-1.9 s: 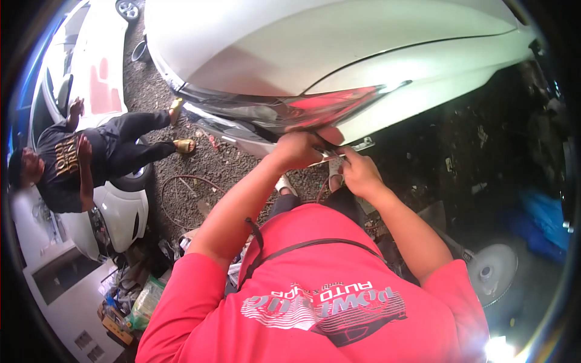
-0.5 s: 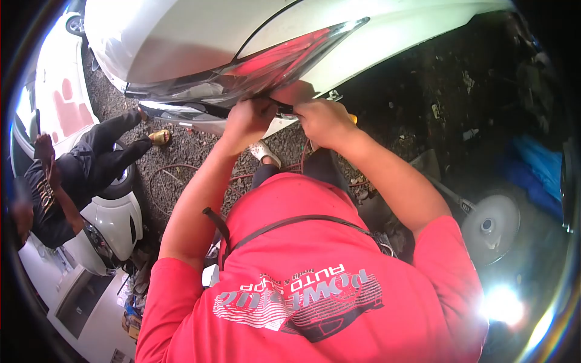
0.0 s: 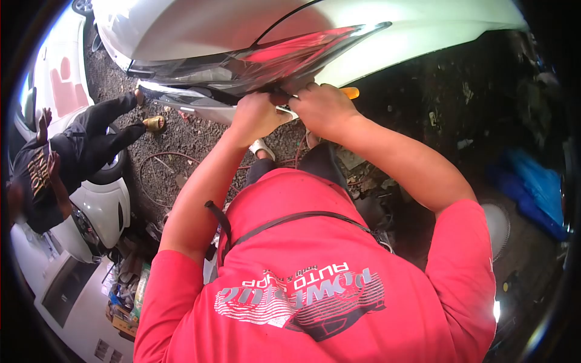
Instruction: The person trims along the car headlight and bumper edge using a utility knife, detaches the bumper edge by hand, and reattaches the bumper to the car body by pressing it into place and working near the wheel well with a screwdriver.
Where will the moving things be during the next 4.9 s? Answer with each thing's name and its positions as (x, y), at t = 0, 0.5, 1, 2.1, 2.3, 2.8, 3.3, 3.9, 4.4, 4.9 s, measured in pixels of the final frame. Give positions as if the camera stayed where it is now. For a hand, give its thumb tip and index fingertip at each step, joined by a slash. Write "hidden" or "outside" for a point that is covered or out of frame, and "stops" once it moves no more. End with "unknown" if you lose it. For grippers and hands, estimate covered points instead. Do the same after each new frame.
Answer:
orange-handled screwdriver: (347, 93) (347, 92) (301, 110) (335, 130) (297, 102) (292, 102) hidden hidden (304, 104) (309, 109)
left hand: (288, 115)/(289, 101) (285, 116)/(287, 105) (285, 119)/(294, 110) (285, 117)/(292, 109) (287, 115)/(292, 106) (286, 117)/(293, 111) (287, 116)/(296, 107) (285, 118)/(293, 111) (288, 116)/(289, 106) (285, 99)/(283, 101)
right hand: (306, 115)/(302, 110) (306, 111)/(300, 106) (306, 114)/(301, 111) (299, 109)/(296, 114) (302, 107)/(300, 108) (300, 111)/(299, 108) (302, 105)/(301, 104) (301, 114)/(296, 112) (314, 109)/(310, 105) (317, 112)/(316, 109)

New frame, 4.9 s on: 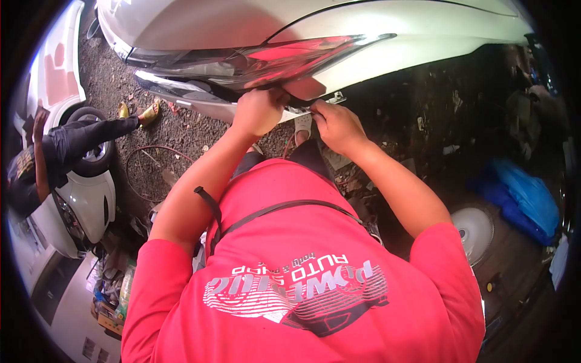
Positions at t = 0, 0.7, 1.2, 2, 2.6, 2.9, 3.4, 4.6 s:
orange-handled screwdriver: (309, 110) (305, 111) (297, 107) (293, 112) (297, 111) (299, 111) (289, 108) (342, 179)
left hand: (286, 98)/(282, 100) (283, 96)/(280, 96) (275, 110)/(289, 101) (285, 115)/(288, 102) (285, 112)/(286, 98) (285, 116)/(283, 101) (283, 114)/(285, 102) (285, 124)/(285, 102)
right hand: (317, 114)/(315, 111) (308, 111)/(300, 107) (304, 110)/(296, 108) (300, 115)/(297, 111) (293, 112)/(292, 107) (305, 117)/(302, 113) (299, 109)/(295, 107) (335, 151)/(334, 149)

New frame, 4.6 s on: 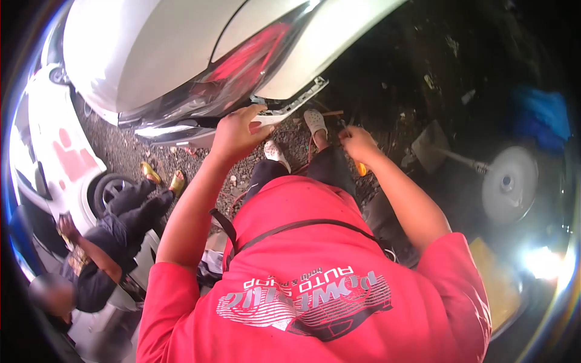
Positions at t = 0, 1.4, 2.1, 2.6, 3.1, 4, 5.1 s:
orange-handled screwdriver: (359, 163) (313, 130) (315, 130) (315, 136) (284, 124) (282, 107) (272, 104)
white car front bumper: (205, 138) (276, 127) (255, 125) (208, 142) (204, 144) (204, 139) (204, 133)
left hand: (270, 129)/(263, 108) (275, 138)/(278, 112) (269, 134)/(243, 101) (266, 145)/(254, 110) (266, 142)/(249, 112) (270, 137)/(253, 117) (271, 110)/(250, 116)
right hand: (340, 138)/(339, 136) (320, 95)/(315, 98) (322, 100)/(317, 104) (312, 129)/(315, 115) (284, 127)/(283, 115) (285, 114)/(282, 106) (277, 106)/(283, 107)

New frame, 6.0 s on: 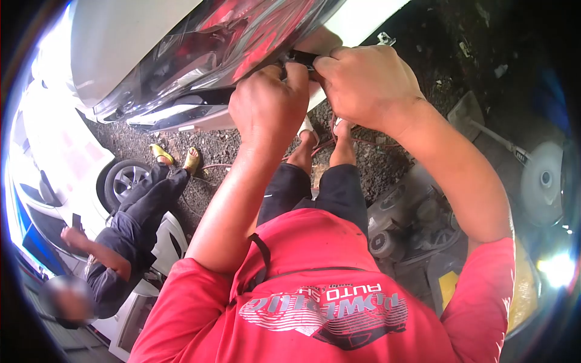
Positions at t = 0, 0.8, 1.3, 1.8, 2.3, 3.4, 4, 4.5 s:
orange-handled screwdriver: (310, 68) (318, 66) (300, 68) (315, 70) (348, 75) (362, 117) (360, 107) (313, 125)
white car front bumper: (214, 120) (211, 125) (207, 128) (203, 130) (206, 129) (308, 106) (313, 105) (212, 128)
left hand: (293, 65)/(284, 81) (296, 66)/(285, 79) (296, 72)/(279, 89) (304, 104)/(280, 89) (311, 117)/(280, 78) (328, 109)/(317, 73) (328, 110)/(328, 68) (311, 108)/(320, 66)
right hand: (333, 80)/(334, 78) (336, 83)/(339, 81) (319, 73)/(324, 71) (323, 79)/(323, 74) (358, 90)/(345, 80) (359, 122)/(358, 104) (359, 112)/(353, 94) (318, 85)/(319, 81)

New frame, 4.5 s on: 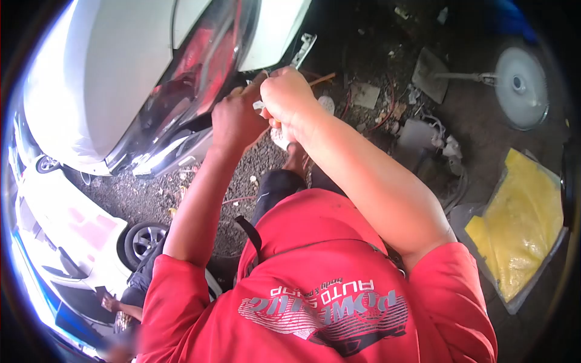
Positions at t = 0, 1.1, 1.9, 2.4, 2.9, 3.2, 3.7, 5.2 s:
orange-handled screwdriver: (271, 118) (268, 89) (276, 72) (278, 77) (271, 77) hidden hidden (288, 67)
white car front bumper: (202, 145) (203, 149) (206, 146) (210, 153) (212, 153) (212, 150) (215, 150) (209, 138)
left hand: (267, 108)/(261, 76) (271, 114)/(264, 95) (276, 113)/(260, 81) (278, 101)/(252, 77) (275, 100)/(251, 76) (277, 104)/(254, 79) (275, 107)/(258, 92) (274, 99)/(255, 74)
right hand: (262, 88)/(264, 86) (251, 79)/(250, 84) (288, 72)/(286, 70) (307, 82)/(285, 74) (292, 87)/(286, 77) (277, 67)/(273, 67) (258, 71)/(259, 73) (298, 67)/(283, 65)

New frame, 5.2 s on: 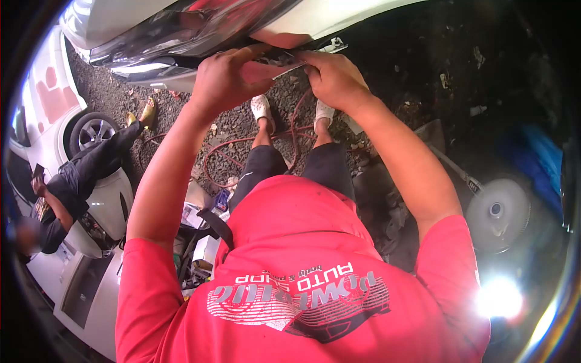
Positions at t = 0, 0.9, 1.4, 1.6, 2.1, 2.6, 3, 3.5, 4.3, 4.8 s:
orange-handled screwdriver: (300, 60) (297, 59) (274, 54) (280, 59) (337, 80) (340, 84) (297, 146) (312, 78) (273, 59) (278, 108)
white car front bumper: (183, 83) (190, 75) (175, 80) (173, 81) (175, 84) (176, 84) (178, 86) (180, 90) (176, 88) (170, 90)
left hand: (265, 81)/(265, 47) (267, 81)/(268, 47) (263, 85)/(253, 49) (260, 87)/(254, 49) (263, 89)/(257, 50) (254, 54)/(253, 48) (247, 54)/(241, 46) (259, 75)/(259, 56) (258, 76)/(246, 44) (250, 72)/(246, 63)
right hand: (308, 66)/(297, 55) (300, 59)/(293, 53) (278, 50)/(289, 57) (279, 51)/(292, 58) (262, 57)/(280, 62) (269, 67)/(277, 66) (300, 149)/(299, 140) (322, 85)/(322, 78) (278, 63)/(283, 60) (265, 54)/(271, 58)

